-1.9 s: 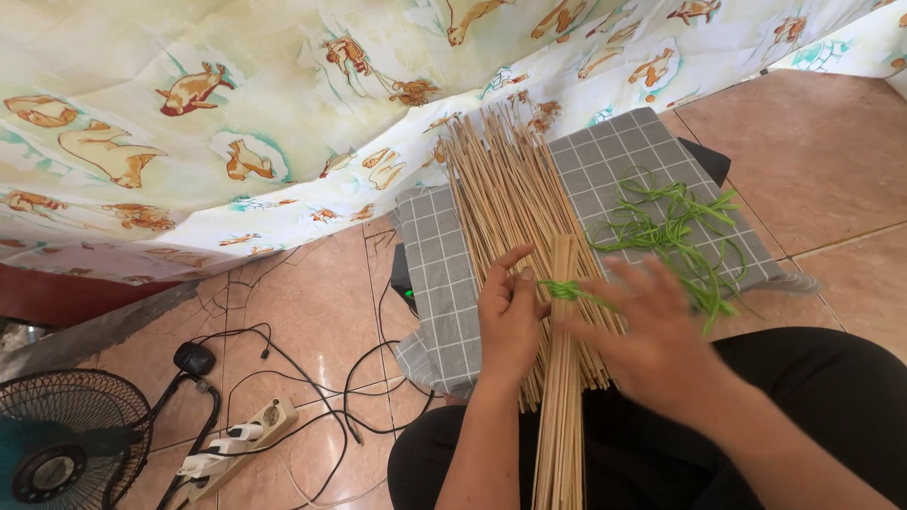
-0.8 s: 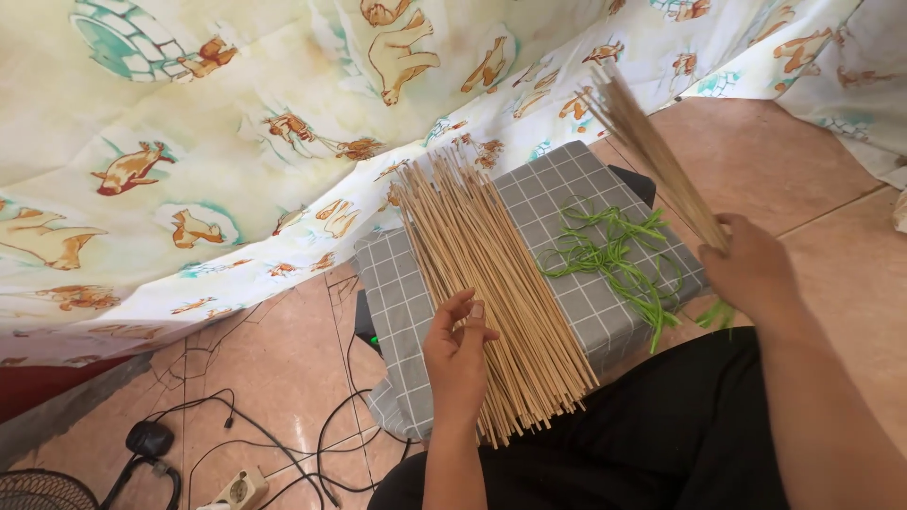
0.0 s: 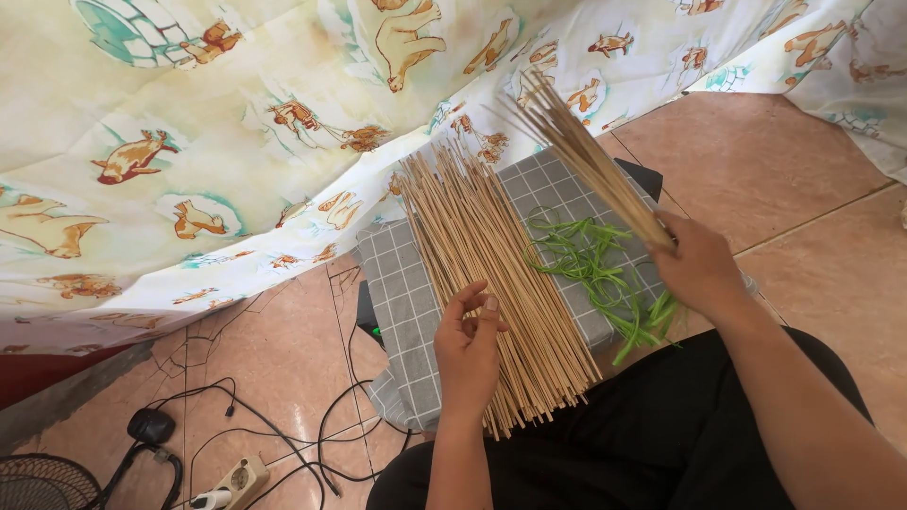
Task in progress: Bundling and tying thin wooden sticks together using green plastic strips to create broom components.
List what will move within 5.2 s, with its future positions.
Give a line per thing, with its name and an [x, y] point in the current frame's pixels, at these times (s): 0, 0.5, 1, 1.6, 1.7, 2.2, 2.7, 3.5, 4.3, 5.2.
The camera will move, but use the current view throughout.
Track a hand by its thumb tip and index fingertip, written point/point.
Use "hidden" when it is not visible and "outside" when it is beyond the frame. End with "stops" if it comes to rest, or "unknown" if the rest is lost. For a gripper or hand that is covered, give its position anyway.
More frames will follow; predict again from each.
tied bundle of wooden sticks: [607, 178] [625, 189] [621, 194] [611, 207] stops
untied bundle of wooden sticks: hidden hidden hidden hidden hidden hidden hidden [440, 294] [438, 296] [421, 288]
left hand: [493, 306]/[487, 284] [485, 305]/[469, 287] [479, 316]/[438, 303] [475, 316]/[448, 315] [475, 319]/[446, 311] [482, 320]/[434, 293] [479, 320]/[427, 287] [460, 317]/[418, 292] [456, 314]/[432, 289] [454, 306]/[458, 304]
right hand: [655, 250]/[660, 216] [662, 251]/[667, 222] [649, 255]/[666, 223] [642, 249]/[662, 224] [639, 252]/[657, 226] [637, 258]/[652, 227] [636, 261]/[649, 228] [638, 264]/[650, 230] [637, 268]/[646, 230] [633, 273]/[641, 233]

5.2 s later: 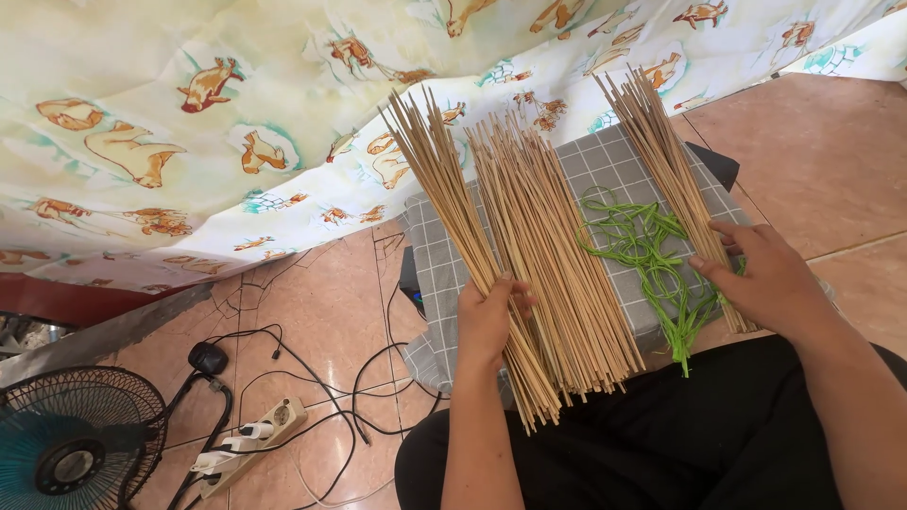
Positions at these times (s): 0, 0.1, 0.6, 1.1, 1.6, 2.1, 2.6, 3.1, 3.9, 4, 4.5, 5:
untied bundle of wooden sticks: [475, 255] [471, 248] [402, 179] [434, 176] [438, 171] [439, 166] [467, 223] [505, 253] [454, 200] [463, 206] [457, 187] [453, 183]
small bunch of thin sticks: hidden hidden hidden hidden [607, 265] [613, 269] [653, 287] hidden hidden hidden hidden hidden
left hand: [506, 277]/[509, 275] [507, 276]/[508, 277] [481, 253]/[471, 253] [498, 251]/[482, 254] [489, 246]/[482, 255] [498, 255]/[498, 254] [525, 265]/[545, 288] [542, 273]/[580, 268] [561, 272]/[550, 265] [577, 282]/[561, 260] [578, 273]/[528, 237] [505, 253]/[506, 258]
right hand: [701, 267]/[715, 226] [699, 266]/[714, 226] [699, 264]/[717, 225] [634, 330]/[643, 282] [635, 344]/[631, 296] [653, 360]/[639, 335] [718, 403]/[687, 366] [643, 388]/[616, 365] [573, 377]/[561, 311] [579, 364]/[566, 299] [558, 351]/[550, 315] [639, 314]/[648, 301]

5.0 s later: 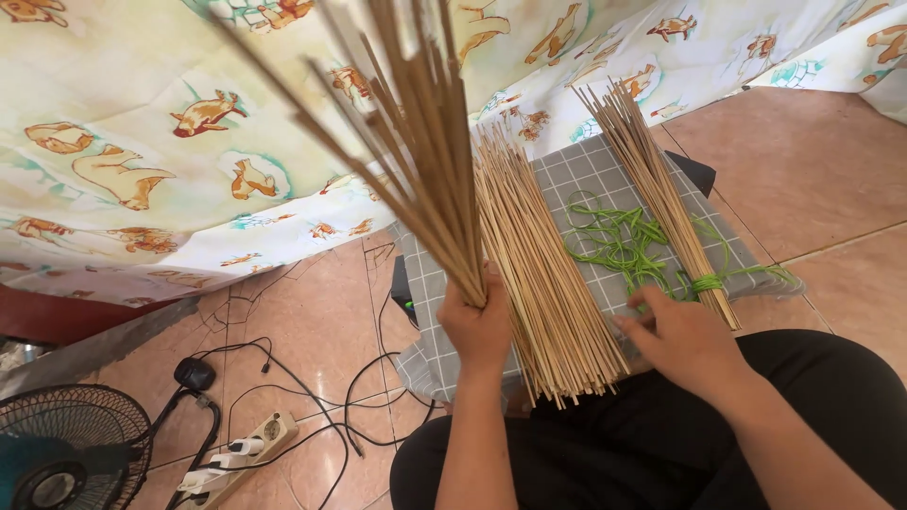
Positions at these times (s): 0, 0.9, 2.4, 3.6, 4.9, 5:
untied bundle of wooden sticks: [437, 198] [417, 207] [438, 235] [418, 190] [339, 219] [318, 232]
tangle of green plastic strips: [628, 248] [628, 248] [628, 248] [597, 243] [639, 260] [661, 263]
left hand: [490, 265]/[491, 271] [486, 264]/[488, 263] [538, 279]/[532, 290] [476, 257]/[472, 257] [447, 251]/[463, 266] [427, 249]/[442, 265]
right hand: [623, 322]/[632, 309] [620, 327]/[612, 286] [581, 343]/[563, 319] [590, 247]/[582, 230] [666, 154]/[650, 132] [709, 124]/[696, 106]

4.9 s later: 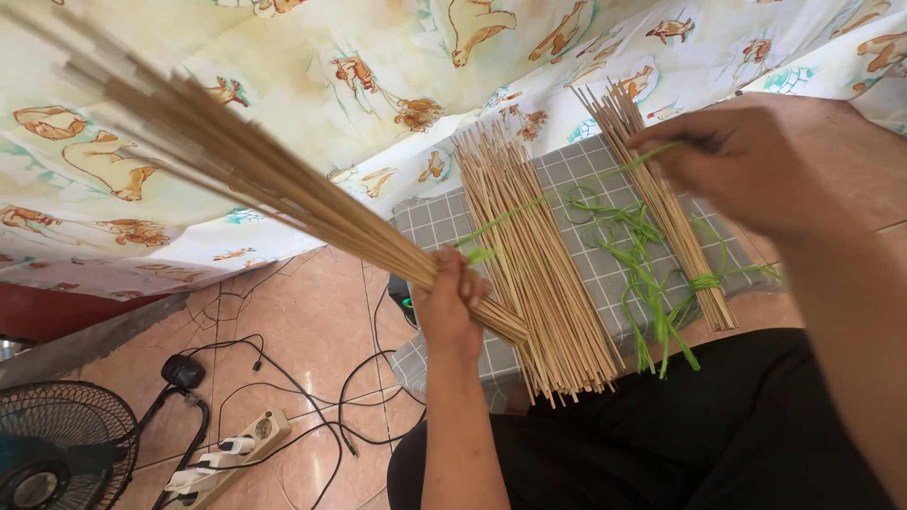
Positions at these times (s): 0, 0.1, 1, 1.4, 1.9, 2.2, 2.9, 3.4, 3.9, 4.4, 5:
untied bundle of wooden sticks: [333, 217] [312, 230] [309, 244] [303, 227] [309, 232] [358, 216] [355, 210] [410, 224] [442, 239] [393, 366] [463, 401]
long green plastic strip: [560, 193] [558, 188] [545, 307] [610, 235] [663, 264] [681, 374] [636, 312] [624, 399] [638, 404] [563, 319] [628, 342]
tangle of green plastic strips: [636, 262] [657, 265] [693, 305] [677, 241] [669, 240] stops
left hand: [444, 251]/[459, 266] [423, 249]/[439, 265] [423, 254]/[434, 265] [428, 253]/[440, 262] [423, 256]/[436, 266] [465, 263]/[471, 278] [464, 263]/[472, 277] [513, 272]/[532, 305] [545, 306]/[388, 301] [541, 380]/[531, 376] [586, 398]/[569, 385]
right hand: [664, 157]/[647, 135] [706, 128]/[693, 110] [623, 195]/[598, 233] [712, 149]/[713, 144] unknown

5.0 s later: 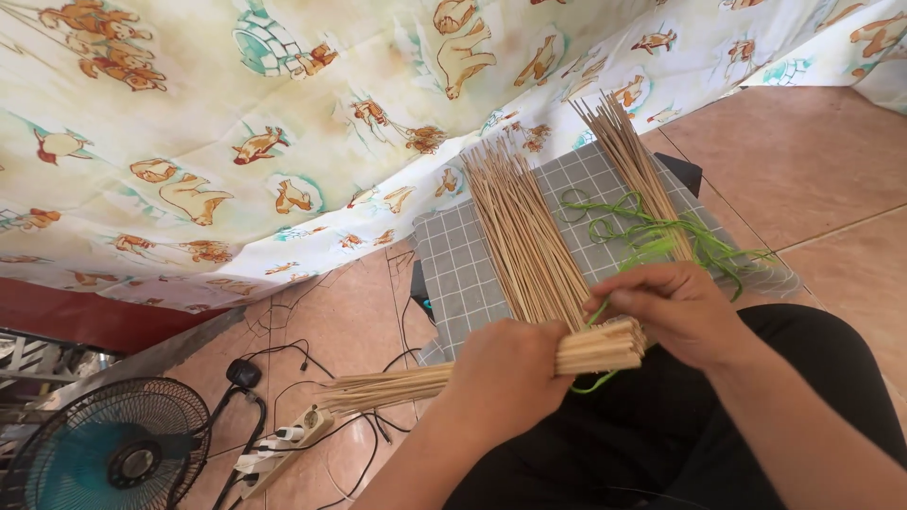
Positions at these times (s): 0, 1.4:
untied bundle of wooden sticks: [461, 371] [356, 341]
long green plastic strip: [599, 319] [578, 287]
left hand: [563, 366]/[550, 357] [516, 316]/[504, 318]
right hand: [621, 303]/[599, 287] [641, 359]/[621, 340]

